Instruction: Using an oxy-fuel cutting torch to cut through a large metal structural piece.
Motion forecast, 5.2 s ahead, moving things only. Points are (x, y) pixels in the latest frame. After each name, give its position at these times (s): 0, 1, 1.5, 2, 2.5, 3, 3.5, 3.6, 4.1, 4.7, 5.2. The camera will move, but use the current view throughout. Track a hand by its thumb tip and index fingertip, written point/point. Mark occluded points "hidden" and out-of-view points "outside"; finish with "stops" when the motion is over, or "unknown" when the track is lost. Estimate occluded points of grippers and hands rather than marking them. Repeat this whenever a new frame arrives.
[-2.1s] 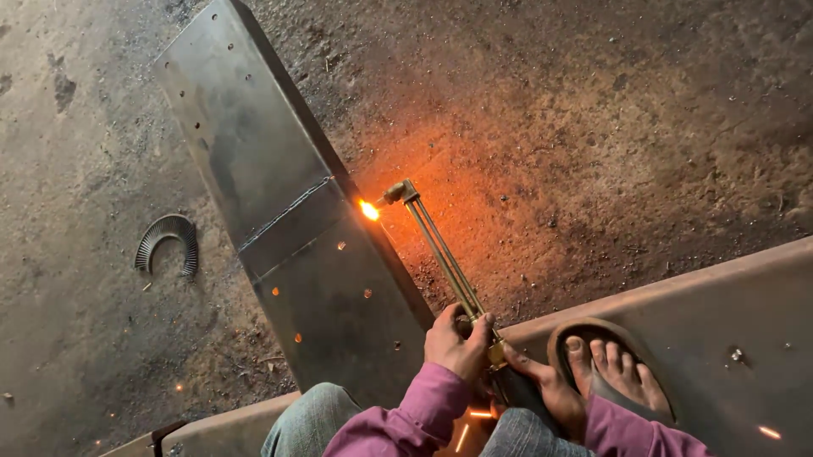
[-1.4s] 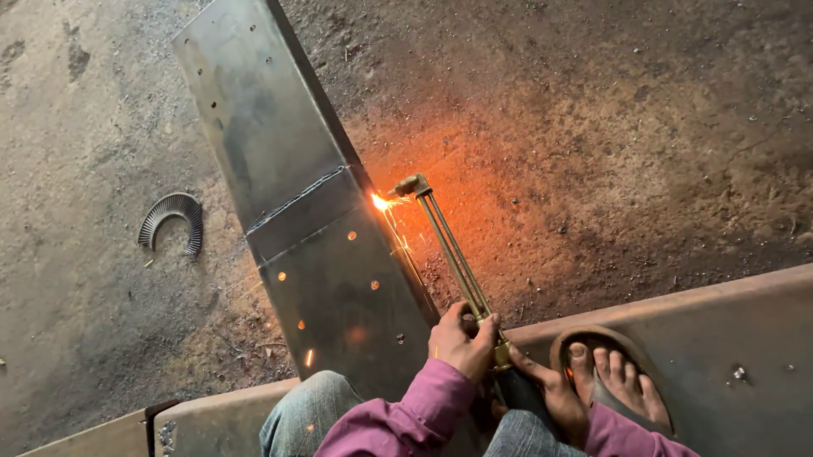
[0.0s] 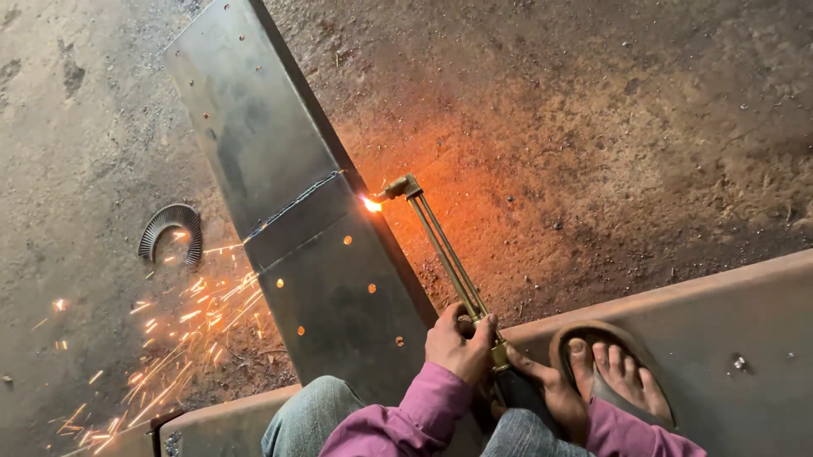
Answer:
brass oxy-fuel cutting torch: (471, 298) (470, 298) (469, 296) (468, 298) (469, 300) (462, 292) (482, 273) (471, 285) (408, 302) (433, 279) (466, 284)
left hand: (490, 317)/(475, 315) (490, 317)/(475, 311) (489, 316)/(476, 312) (489, 317)/(475, 315) (489, 320)/(476, 318) (488, 320)/(470, 304) (495, 377)/(453, 314) (477, 387)/(437, 323) (425, 340)/(398, 295) (432, 333)/(440, 311) (463, 327)/(466, 301)
right hand: (510, 351)/(496, 377) (510, 351)/(498, 384) (512, 362)/(498, 377) (509, 418)/(493, 439) (511, 355)/(497, 387) (498, 395)/(482, 395) (544, 373)/(532, 363) (548, 367)/(526, 360) (439, 369)/(444, 374) (468, 372)/(466, 362) (504, 362)/(497, 356)

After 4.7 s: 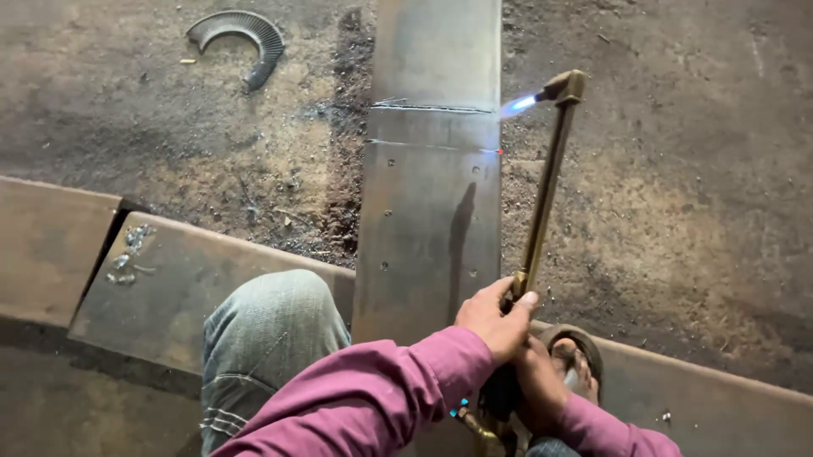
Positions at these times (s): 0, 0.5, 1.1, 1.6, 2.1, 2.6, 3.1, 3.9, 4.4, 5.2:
brass oxy-fuel cutting torch: (531, 260) (536, 278) (540, 280) (533, 283) (523, 286) (523, 285) (521, 285) (518, 284) stops
left hand: (531, 295)/(519, 284) (538, 305)/(525, 289) (540, 304)/(534, 292) (530, 305)/(521, 295) (523, 305)/(512, 296) (522, 304)/(510, 294) (520, 302)/(509, 294) stops
right hand: (498, 337)/(480, 330) (513, 345)/(496, 339) (518, 350)/(538, 346) (518, 353)/(513, 349) (508, 349)/(499, 350) (510, 347)/(498, 347) (517, 346)/(508, 348) (509, 342)/(495, 349) (513, 340)/(497, 351) (507, 342)/(490, 350)

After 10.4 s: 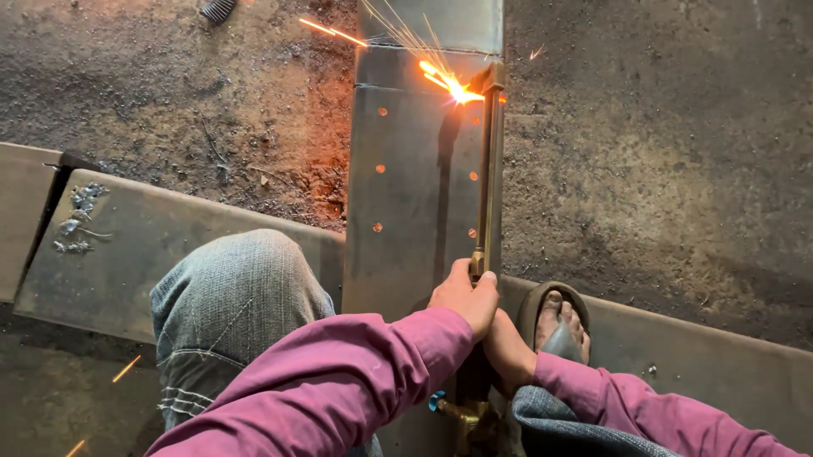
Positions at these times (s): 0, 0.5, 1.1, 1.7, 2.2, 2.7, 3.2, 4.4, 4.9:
left hand: (488, 274)/(476, 267) (486, 273)/(473, 265) (484, 273)/(471, 264) (484, 272)/(470, 265) (483, 272)/(468, 262) (481, 272)/(466, 263) (479, 272)/(464, 262) stops

